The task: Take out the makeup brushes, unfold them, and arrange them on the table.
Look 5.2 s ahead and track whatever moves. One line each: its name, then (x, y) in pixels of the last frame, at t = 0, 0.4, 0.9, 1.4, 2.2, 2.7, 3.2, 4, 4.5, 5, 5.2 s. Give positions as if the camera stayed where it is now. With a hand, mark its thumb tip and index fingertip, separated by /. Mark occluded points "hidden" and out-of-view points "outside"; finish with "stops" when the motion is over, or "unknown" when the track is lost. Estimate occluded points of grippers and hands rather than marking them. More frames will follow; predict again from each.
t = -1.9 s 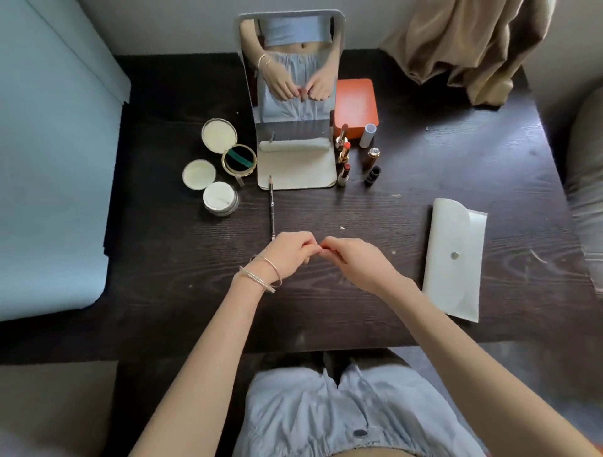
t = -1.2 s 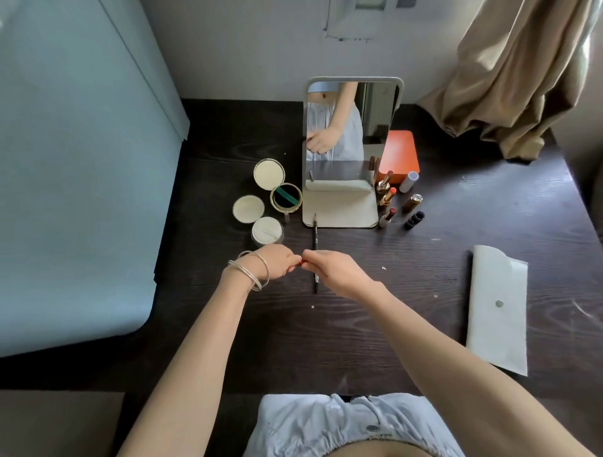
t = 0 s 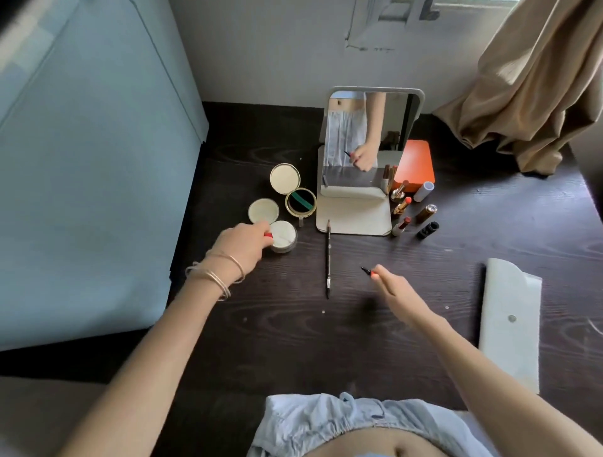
red eyeliner pen: (374, 275) (345, 255) (342, 246) (340, 240) (337, 249) (337, 248) (341, 250) (330, 248) stops
small red pen cap: (269, 235) (308, 241) (309, 232) (311, 217) stops
left hand: (269, 233)/(263, 236) (312, 245)/(309, 239) (313, 242)/(309, 235) (311, 221)/(307, 218) (306, 223)/(302, 219) (308, 226)/(304, 213) (333, 248)/(323, 247) (323, 248)/(314, 246) stops
right hand: (372, 274)/(375, 286) (344, 263)/(338, 259) (338, 247)/(336, 241) (335, 237)/(334, 232) (333, 247)/(335, 242) (333, 246)/(335, 243) (340, 248)/(341, 244) (327, 244)/(332, 241) stops

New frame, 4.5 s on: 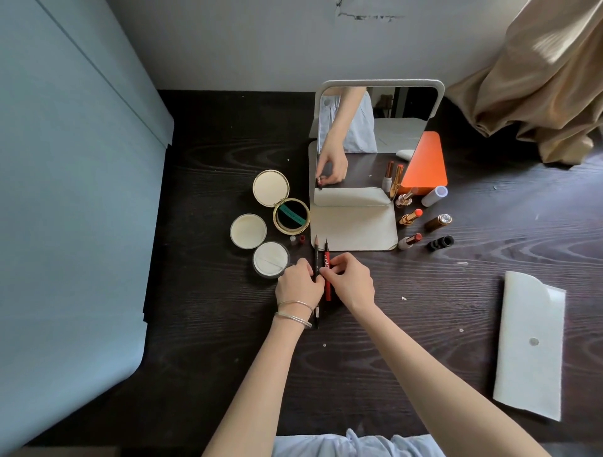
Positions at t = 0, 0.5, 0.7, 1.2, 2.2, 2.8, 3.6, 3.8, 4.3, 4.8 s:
white brush pouch: (531, 344) (531, 344) (531, 344) (531, 344) (545, 349) (471, 377) (404, 360) (406, 365) (400, 369) (421, 368)
left hand: (319, 271)/(310, 270) (318, 270)/(311, 272) (319, 270)/(310, 272) (322, 268)/(313, 268) (547, 355)/(512, 322) (470, 371)/(436, 362) (388, 347)/(378, 351) (375, 357)/(369, 373) (360, 357)/(364, 340) (386, 355)/(390, 331)
right hand: (323, 267)/(331, 262) (324, 267)/(331, 263) (323, 267)/(332, 263) (341, 269)/(348, 266) (547, 348)/(545, 334) (467, 370)/(463, 365) (409, 351)/(393, 346) (402, 349)/(395, 345) (384, 373)/(400, 326) (432, 362)/(435, 340)

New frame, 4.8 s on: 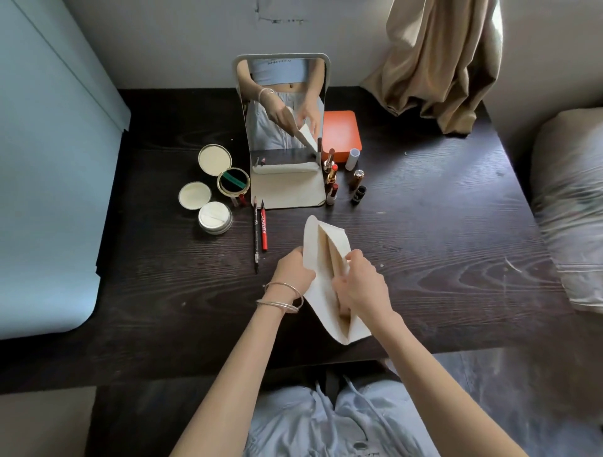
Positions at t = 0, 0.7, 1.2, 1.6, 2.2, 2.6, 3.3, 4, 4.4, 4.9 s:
white brush pouch: (334, 281) (324, 287) (337, 287) (331, 283) (340, 289) (337, 291) (353, 287) (348, 279) (342, 274) (336, 265)
bunch of pink makeup brushes: hidden (328, 267) hidden hidden hidden hidden (303, 272) (313, 285) (309, 284) (309, 274)
left hand: (305, 273)/(311, 258) (338, 275)/(334, 279) unknown
right hand: (343, 276)/(348, 262) (350, 273)/(343, 273) (342, 266)/(332, 268) (339, 267)/(333, 264) (359, 254)/(347, 258) (356, 250)/(352, 256) (363, 264)/(360, 254) (334, 249)/(327, 231) (348, 273)/(352, 252) (341, 280)/(337, 243)

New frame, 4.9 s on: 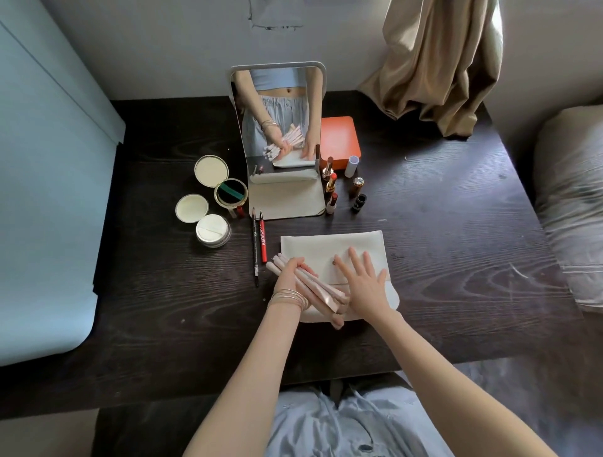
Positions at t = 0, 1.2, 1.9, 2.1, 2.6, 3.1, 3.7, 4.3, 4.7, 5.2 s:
bunch of pink makeup brushes: (310, 288) (360, 261) (337, 269) (333, 275) (322, 277) (317, 278) (315, 278) (317, 277) stops
left hand: (307, 259)/(305, 268) (319, 258)/(325, 265) (330, 262)/(342, 273) (323, 265)/(333, 269) (315, 284)/(309, 305) (303, 299)/(300, 308) (299, 284)/(294, 282) (305, 278)/(291, 273) (312, 276)/(302, 266) (319, 261)/(314, 258)
right hand: (343, 292)/(338, 253) (353, 244)/(358, 247) (323, 260)/(326, 261) (318, 264)/(318, 268) (310, 281)/(312, 281) (306, 281)/(314, 280) (306, 280)/(316, 276) (316, 273)/(319, 274) (315, 271)/(320, 273) (315, 268)/(315, 265)

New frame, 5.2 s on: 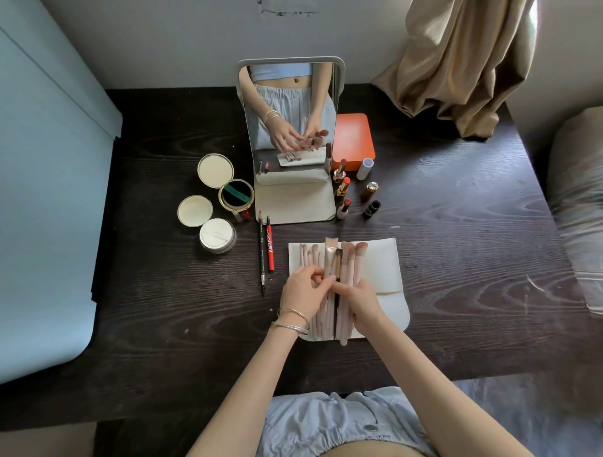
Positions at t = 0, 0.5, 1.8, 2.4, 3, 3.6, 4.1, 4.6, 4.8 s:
flat wide pink makeup brush: (328, 278) (301, 273) (303, 277) (307, 275) (329, 274) (385, 284) (388, 280) (381, 288) (376, 288)
small rounded pink makeup brush: hidden hidden (360, 288) (356, 288) (351, 289) (408, 291) (412, 287) (404, 287) (398, 287)
left hand: (331, 272)/(324, 268) (303, 263)/(306, 269) (308, 278)/(311, 276) (313, 282)/(316, 277) (334, 272)/(336, 272) (392, 279)/(382, 274) (385, 280)/(381, 279) (345, 275)/(332, 270) (347, 274)/(330, 274)
right hand: (326, 280)/(325, 276) (329, 285)/(331, 283) (338, 278)/(346, 278) (349, 273)/(358, 273) (347, 279)/(347, 277) (385, 274)/(382, 278) (384, 279)/(385, 284) (379, 279)/(382, 280) (372, 280)/(376, 280)

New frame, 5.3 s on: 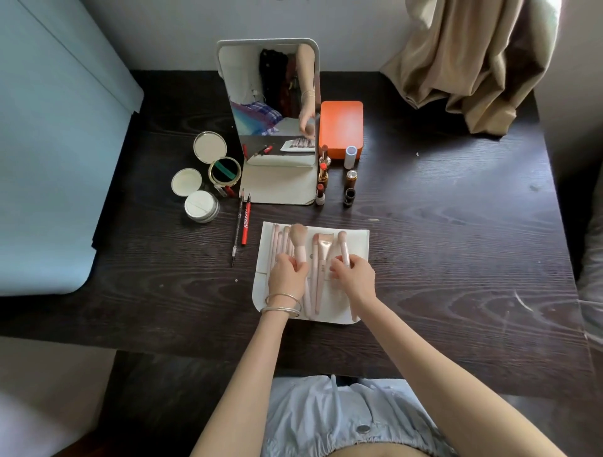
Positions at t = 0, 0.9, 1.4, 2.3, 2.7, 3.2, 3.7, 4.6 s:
flat wide pink makeup brush: (320, 271) (320, 271) (324, 270) (329, 270) (334, 266) (333, 267) (332, 268) (339, 273)
small rounded pink makeup brush: (348, 270) hidden hidden hidden hidden (309, 261) stops
large pink powder brush: (302, 267) (308, 264) (307, 263) (306, 259) (300, 255) (333, 260) (351, 275) (353, 273)
left hand: (303, 259)/(298, 263) (313, 262)/(303, 252) (318, 261)/(308, 251) (315, 258)/(304, 248) (308, 253)/(295, 245) (335, 261)/(333, 252) (325, 271)/(327, 267) (341, 271)/(327, 279)
right hand: (335, 261)/(333, 266) (326, 269)/(331, 271) (328, 265)/(327, 277) (331, 266)/(333, 282) (339, 262)/(335, 279) (334, 257)/(335, 262) (341, 270)/(354, 272) (350, 268)/(360, 270)

